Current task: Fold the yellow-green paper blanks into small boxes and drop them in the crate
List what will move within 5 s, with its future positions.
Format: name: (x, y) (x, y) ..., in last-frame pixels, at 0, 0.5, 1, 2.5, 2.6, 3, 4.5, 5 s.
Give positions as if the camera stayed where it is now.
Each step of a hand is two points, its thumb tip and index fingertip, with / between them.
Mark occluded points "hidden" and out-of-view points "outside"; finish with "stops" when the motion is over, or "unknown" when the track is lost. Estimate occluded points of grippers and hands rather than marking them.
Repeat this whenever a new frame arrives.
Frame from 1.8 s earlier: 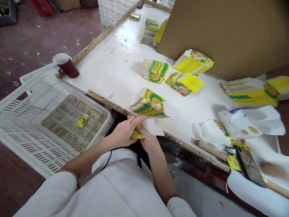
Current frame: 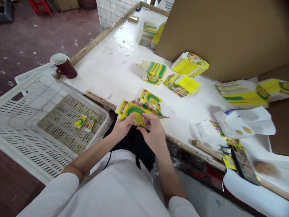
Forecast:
yellow-green paper box: (134, 113) (130, 117) (134, 126) (107, 112) (103, 113) (91, 117) stops
yellow-green paper box: hidden hidden hidden hidden (151, 100) (133, 114) (138, 127) (135, 127)
left hand: (135, 113)/(140, 107) (125, 119)/(137, 111) (135, 145)/(137, 111) (109, 120)/(105, 104) (110, 120)/(105, 104) (137, 117)/(141, 107) (134, 136)/(141, 124) (130, 132)/(134, 119)
right hand: (140, 125)/(143, 115) (131, 130)/(135, 118) (144, 129)/(135, 128) (152, 116)/(163, 103) (158, 112)/(163, 101) (144, 123)/(146, 113) (138, 132)/(141, 110) (138, 133)/(133, 123)

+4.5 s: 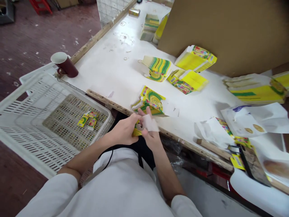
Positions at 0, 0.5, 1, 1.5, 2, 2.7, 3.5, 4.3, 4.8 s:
yellow-green paper box: (140, 127) (136, 123) (104, 112) (62, 125) stops
yellow-green paper box: hidden hidden (155, 98) (140, 108) (130, 114) (138, 115) (143, 128) (137, 127) (139, 122)
left hand: (137, 135)/(144, 122) (132, 130)/(136, 117) (108, 121)/(105, 107) (139, 120)/(140, 107) (121, 117)/(131, 105) (133, 114)/(136, 113) (139, 135)/(148, 118) (138, 131)/(141, 117) (134, 129)/(138, 116)
right hand: (140, 131)/(144, 108) (140, 131)/(135, 122) (152, 115)/(162, 101) (149, 118)/(150, 107) (130, 129)/(135, 114) (140, 124)/(137, 119) (153, 127)/(164, 108) (140, 131)/(140, 116) (144, 129)/(138, 122)

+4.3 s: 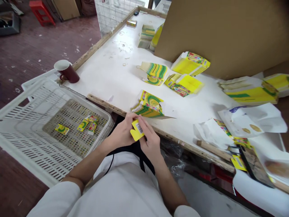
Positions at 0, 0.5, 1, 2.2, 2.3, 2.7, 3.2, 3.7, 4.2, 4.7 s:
yellow-green paper box: (137, 130) (139, 124) (136, 124) (97, 128) stops
yellow-green paper box: hidden hidden hidden (119, 123) (118, 125) (139, 124) (136, 126) (145, 126) (141, 127) (141, 124)
left hand: (138, 134)/(141, 120) (134, 132)/(138, 118) (133, 130)/(136, 118) (113, 118)/(125, 115) (115, 119)/(125, 116) (126, 120)/(134, 114) (134, 138)/(135, 111) (139, 132)/(141, 114) (139, 136)/(142, 120) (134, 129)/(139, 118)
right hand: (140, 133)/(139, 118) (144, 131)/(138, 125) (138, 130)/(143, 113) (126, 138)/(130, 121) (124, 138)/(129, 123) (138, 131)/(139, 128) (144, 136)/(136, 138) (154, 127)/(155, 107) (137, 132)/(140, 114) (142, 131)/(148, 115)

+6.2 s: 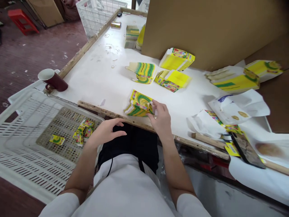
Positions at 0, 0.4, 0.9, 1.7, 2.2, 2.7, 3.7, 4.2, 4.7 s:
yellow-green paper box: (143, 101) (142, 102) (112, 123) (132, 128) (140, 133) (136, 131) (85, 127) stops
yellow-green paper box: hidden hidden hidden hidden hidden hidden (142, 101) (143, 101) (128, 115)
left hand: (127, 132)/(127, 122) (139, 134)/(137, 114) (106, 116)/(115, 115) (127, 138)/(123, 104) (134, 139)/(143, 122) (136, 136)/(136, 119) (96, 120)/(86, 104) (133, 132)/(133, 120) unknown
right hand: (150, 113)/(151, 101) (147, 114)/(151, 101) (119, 144)/(122, 122) (147, 130)/(139, 129) (138, 130)/(133, 117) (139, 133)/(132, 125) (150, 110)/(151, 100) (151, 112)/(152, 101) (138, 125)/(139, 114)

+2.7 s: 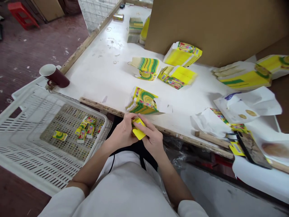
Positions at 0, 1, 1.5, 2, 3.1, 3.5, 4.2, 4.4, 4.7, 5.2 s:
yellow-green paper box: (139, 128) (86, 124) stops
yellow-green paper box: hidden (145, 98) (145, 98) (130, 112) (129, 119) (136, 125) (140, 130) (136, 130) (136, 123) (135, 123)
left hand: (138, 133)/(138, 116) (97, 117)/(87, 100) (135, 129)/(135, 117) unknown
right hand: (141, 130)/(135, 122) (153, 107)/(154, 97) (154, 109)/(155, 98) (140, 122)/(141, 111) (137, 127)/(135, 125) (143, 131)/(133, 131) (144, 129)/(141, 111) (136, 134)/(132, 120) (141, 128)/(138, 117) (138, 129)/(136, 118)

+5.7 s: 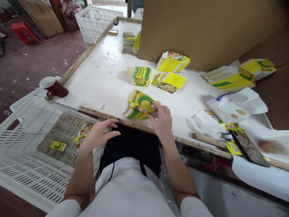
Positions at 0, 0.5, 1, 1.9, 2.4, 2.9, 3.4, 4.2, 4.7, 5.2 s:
yellow-green paper box: (143, 102) (111, 130) (132, 128) (136, 135) (132, 130) (125, 128) (91, 147) stops
yellow-green paper box: hidden hidden hidden hidden hidden hidden (139, 107) (112, 128) (127, 125) (135, 122)
left hand: (119, 132)/(117, 121) (107, 126)/(116, 124) (117, 122)/(122, 113) (134, 142)/(139, 129) (131, 136)/(133, 123) (123, 137)/(123, 121) (131, 135)/(128, 120) (110, 125)/(117, 122) (121, 122)/(123, 121) (129, 125)/(131, 123)
right hand: (149, 114)/(151, 103) (117, 154)/(118, 130) (143, 129)/(137, 124) (136, 139)/(137, 116) (135, 138)/(129, 126) (135, 130)/(138, 113) (144, 119)/(144, 108) (115, 149)/(118, 130) (133, 132)/(132, 129) (139, 132)/(137, 127)

